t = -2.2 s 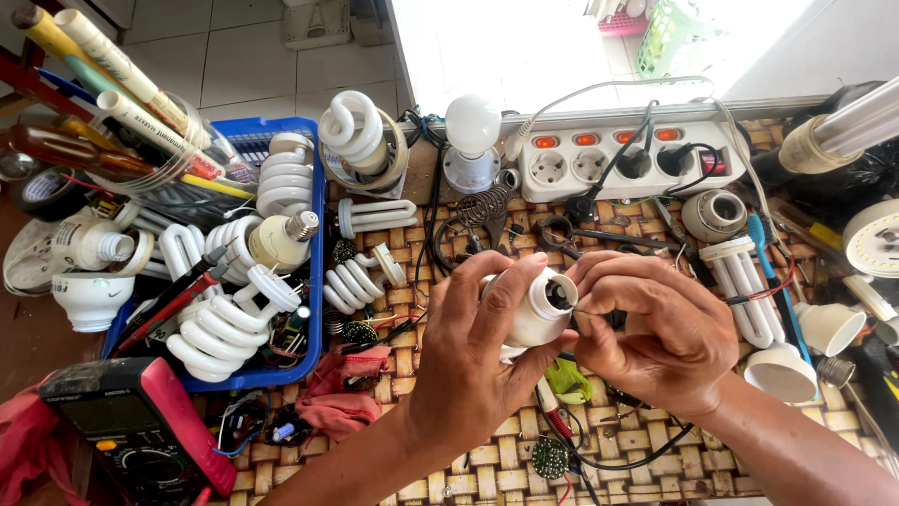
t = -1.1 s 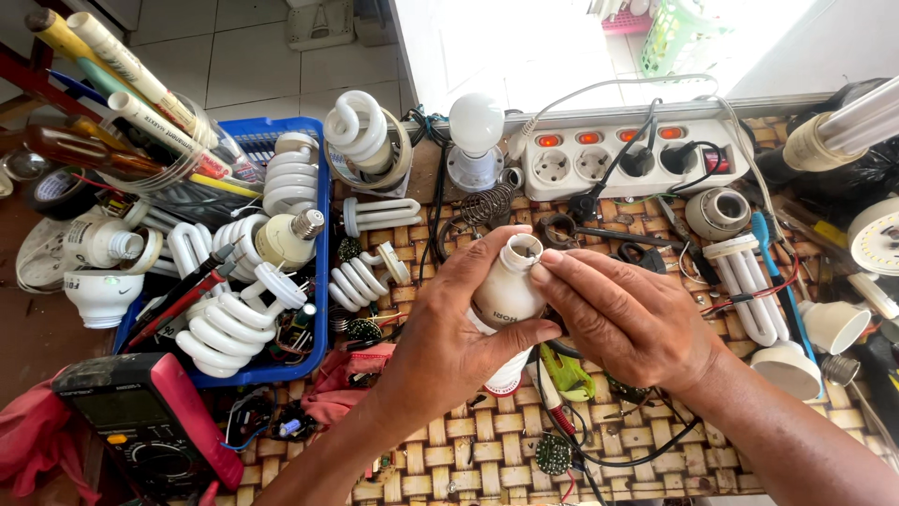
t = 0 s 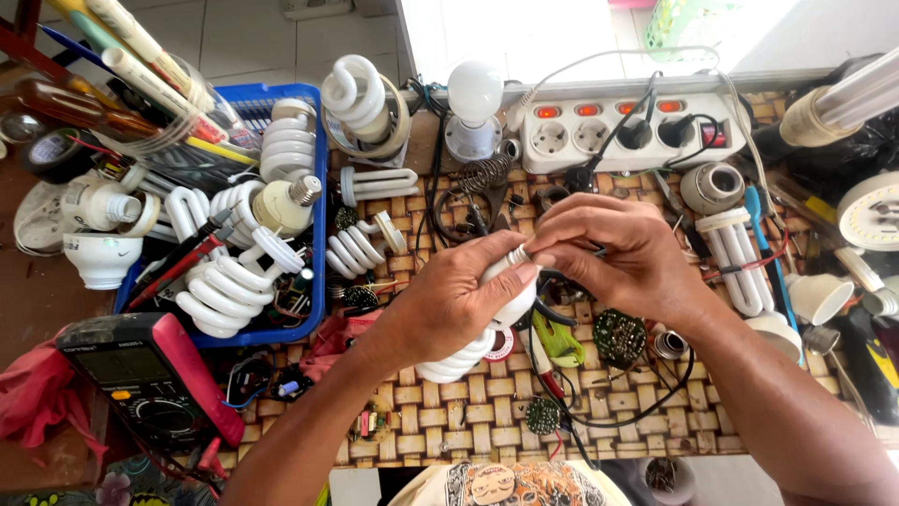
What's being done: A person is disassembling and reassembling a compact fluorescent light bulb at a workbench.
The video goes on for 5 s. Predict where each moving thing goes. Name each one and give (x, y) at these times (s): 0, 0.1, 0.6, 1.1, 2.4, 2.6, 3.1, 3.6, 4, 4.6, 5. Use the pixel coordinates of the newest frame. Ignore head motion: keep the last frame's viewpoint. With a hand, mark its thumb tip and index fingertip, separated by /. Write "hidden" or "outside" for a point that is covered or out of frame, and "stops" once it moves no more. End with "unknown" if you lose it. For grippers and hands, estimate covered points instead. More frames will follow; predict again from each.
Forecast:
large white spiral CFL bulb: (485, 323) (479, 321) (470, 309) (454, 329) (591, 275) (585, 275) (450, 315) (388, 350) (385, 375) (467, 352) (506, 331)
left hand: (529, 271)/(542, 245) (525, 269)/(534, 264) (513, 286)/(507, 260) (493, 270)/(494, 257) (648, 194)/(651, 214) (630, 190)/(635, 212) (467, 238)/(491, 240) (385, 279)/(412, 273) (379, 301)/(400, 300) (478, 282)/(498, 277) (527, 256)/(539, 245)
right hand: (542, 259)/(531, 251) (535, 257)/(531, 252) (523, 258)/(524, 265) (540, 257)/(538, 253) (716, 147)/(728, 153) (693, 156)/(703, 162) (531, 239)/(540, 235) (467, 281)/(470, 273) (479, 280)/(480, 271) (563, 259)/(553, 269) (545, 274)/(555, 272)

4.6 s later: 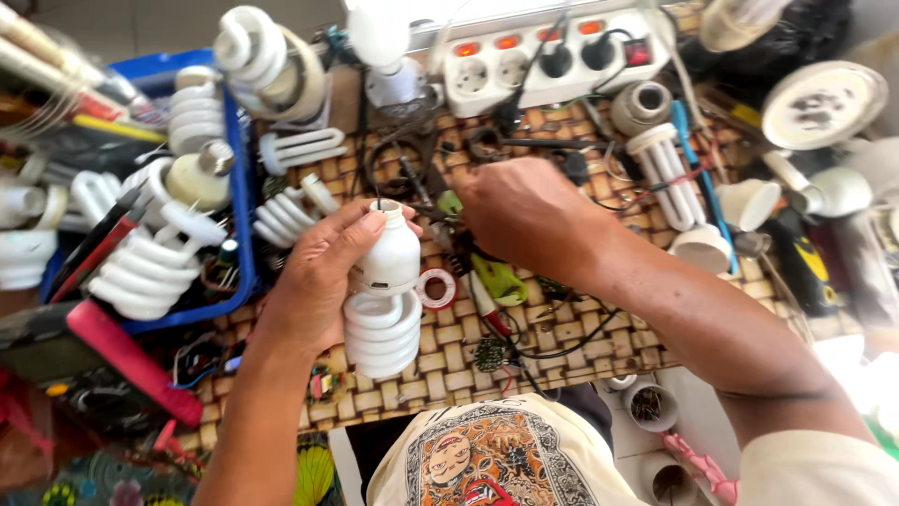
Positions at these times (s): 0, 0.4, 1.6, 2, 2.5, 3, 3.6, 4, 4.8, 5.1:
large white spiral CFL bulb: (384, 292) (432, 269) (638, 200) (624, 200) (470, 243) (387, 270) (376, 271) (357, 280) (362, 324) (357, 319)
metal bulb screw base: hidden hidden (704, 116) (715, 115) (548, 122) (432, 150) (424, 168) (424, 171) (466, 140) (466, 141)
blue toothbrush: (701, 180) (701, 180) (703, 183) (673, 167) stops
left hand: (381, 219)/(409, 215) (435, 189)/(451, 179) (695, 123)/(676, 143) (671, 121)/(664, 153) (495, 154)/(517, 166) (408, 195)/(440, 192) (404, 210)/(430, 209) (393, 213)/(397, 221) (406, 266)/(383, 264) (414, 269)/(384, 264)
right hand: (486, 194)/(480, 207) (469, 211)/(481, 209) (698, 134)/(697, 118) (706, 125)/(708, 95) (546, 148)/(536, 105) (437, 176)/(414, 132) (427, 195)/(410, 151) (425, 189)/(411, 158) (463, 160)/(455, 128) (463, 164)/(460, 129)

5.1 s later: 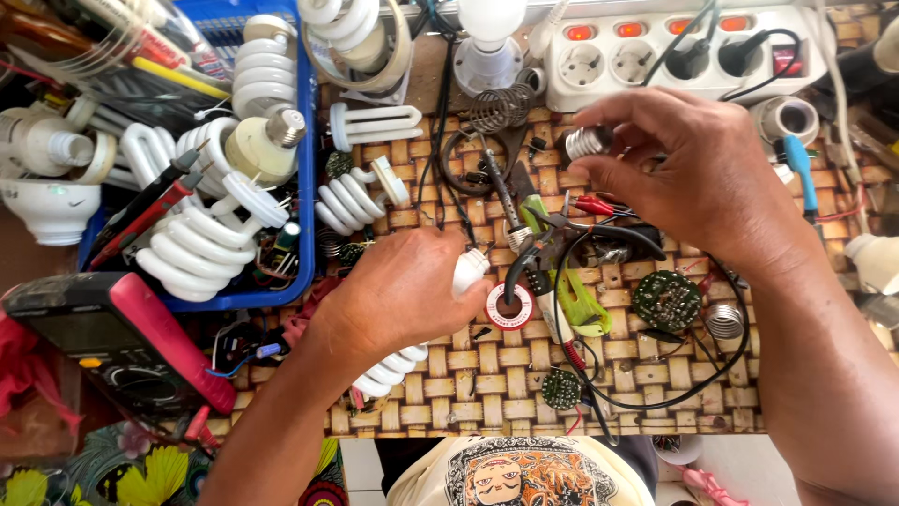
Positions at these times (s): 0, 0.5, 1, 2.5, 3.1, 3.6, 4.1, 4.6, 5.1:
metal bulb screw base: (587, 142) (507, 203) (477, 200) (487, 216) (486, 217) (487, 215) (464, 190) (469, 183) (468, 177)
lime green utility knife: (560, 267) (560, 267) (560, 267) (560, 267) (560, 267) (560, 267) (572, 233) (574, 160) (558, 141)
black-handled cutting pliers: (569, 239) (569, 239) (546, 237) (680, 168) (662, 162) (678, 171) stops
left hand: (488, 278)/(449, 264) (531, 215)/(541, 169) (501, 224)/(501, 193) (508, 242)/(506, 209) (505, 245)/(506, 212) (498, 248)/(511, 208) (485, 214)/(482, 173) (487, 209)/(489, 168) (470, 182)/(481, 155)
right hand: (577, 169)/(582, 126) (509, 217)/(513, 182) (567, 243)/(570, 221) (597, 253)/(616, 224) (618, 190)/(588, 187) (537, 234)/(575, 251) (559, 235)/(582, 233) (545, 203)/(544, 125) (561, 181)/(537, 113)

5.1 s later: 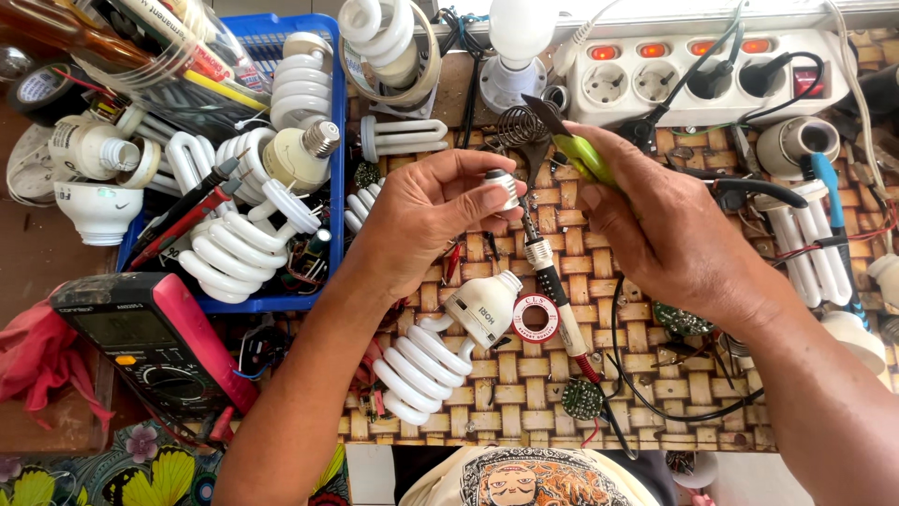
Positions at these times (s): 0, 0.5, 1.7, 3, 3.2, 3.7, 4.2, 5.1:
metal bulb screw base: (500, 190) (489, 179) (483, 175) (526, 197) (518, 197) (524, 206) (532, 208) (534, 213)
lime green utility knife: (587, 157) (587, 179) (589, 164) (626, 219) (604, 233) (607, 243) (655, 251) (659, 264)
left hand: (503, 195)/(513, 169) (474, 164)/(494, 169) (476, 165)/(485, 154) (524, 197)/(534, 171) (509, 195)/(525, 175) (514, 205)/(524, 184) (514, 204)/(537, 188) (519, 212)/(535, 193)
right hand: (592, 196)/(570, 130) (590, 204)/(565, 147) (615, 195)/(589, 146) (594, 210)/(589, 209) (582, 225)/(581, 213) (567, 229)/(567, 217) (581, 226)/(591, 236) (577, 232)/(586, 244)

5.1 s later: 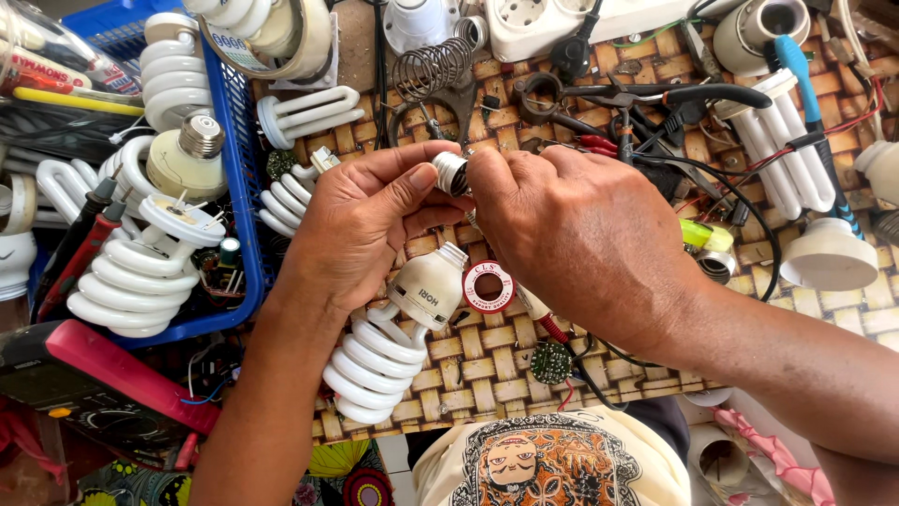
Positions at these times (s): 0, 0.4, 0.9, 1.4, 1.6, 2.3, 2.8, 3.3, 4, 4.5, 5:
metal bulb screw base: (452, 173) (452, 174) (454, 177) (444, 166) (447, 173) (393, 135) (421, 167) (433, 185) (412, 161) (411, 151) (423, 156)
lime green utility knife: (590, 208) (586, 207) (584, 207) (518, 198) (522, 190) (540, 147) (529, 181) (522, 188) (543, 168) (558, 197) (573, 205)
left hand: (432, 176)/(452, 149) (433, 175)/(452, 150) (440, 181)/(449, 153) (454, 198)/(437, 142) (458, 205)/(442, 154) (393, 151)/(385, 120) (439, 186)/(446, 136) (450, 201)/(458, 149) (410, 167)/(424, 138) (388, 150)/(418, 132) (399, 156)/(420, 138)
right hand: (495, 188)/(505, 201) (486, 192)/(505, 204) (482, 188)/(513, 210) (480, 170)/(484, 189) (481, 184)/(487, 177) (515, 154)/(518, 148) (484, 192)/(435, 131) (477, 189)/(432, 134) (499, 178)/(448, 109) (468, 195)/(450, 150) (502, 195)/(463, 145)

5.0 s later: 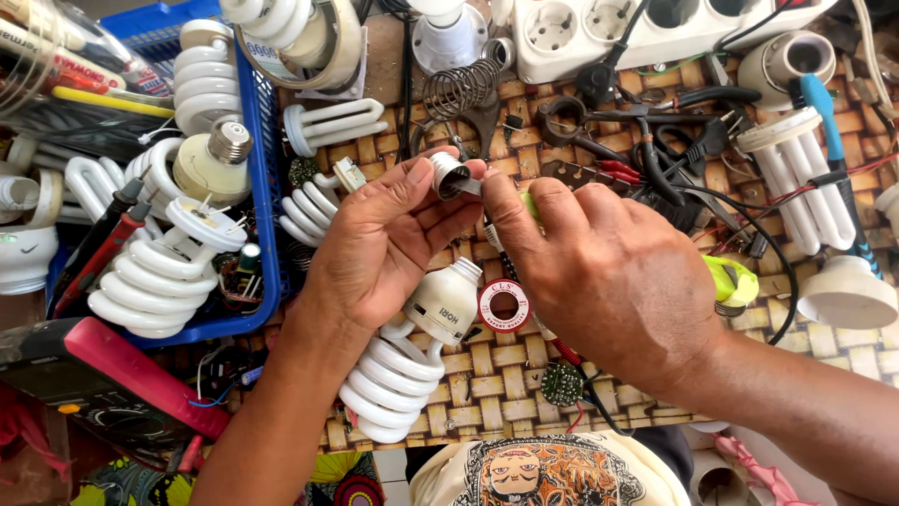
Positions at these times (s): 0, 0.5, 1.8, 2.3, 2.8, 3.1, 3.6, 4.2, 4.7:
metal bulb screw base: (448, 174) (445, 176) (461, 194) (472, 203) (482, 215) (474, 210) (474, 210) (470, 227) (459, 255)
lime green utility knife: (597, 233) (605, 242) (590, 207) (577, 215) (654, 199) (676, 198) (695, 138) (703, 150) (703, 150)
left hand: (425, 174)/(446, 157) (419, 169)/(447, 157) (473, 202)/(476, 177) (489, 218)/(492, 182) (496, 222)/(494, 201) (487, 222)/(481, 199) (491, 232)/(467, 204) (497, 240)/(465, 219) (493, 343)/(437, 270)
right hand: (526, 219)/(491, 167) (523, 225)/(484, 166) (514, 203)/(490, 165) (508, 216)/(460, 176) (587, 185)/(561, 157) (577, 197)/(611, 204) (534, 176)/(538, 154) (480, 224)/(470, 209) (470, 252)/(453, 237)

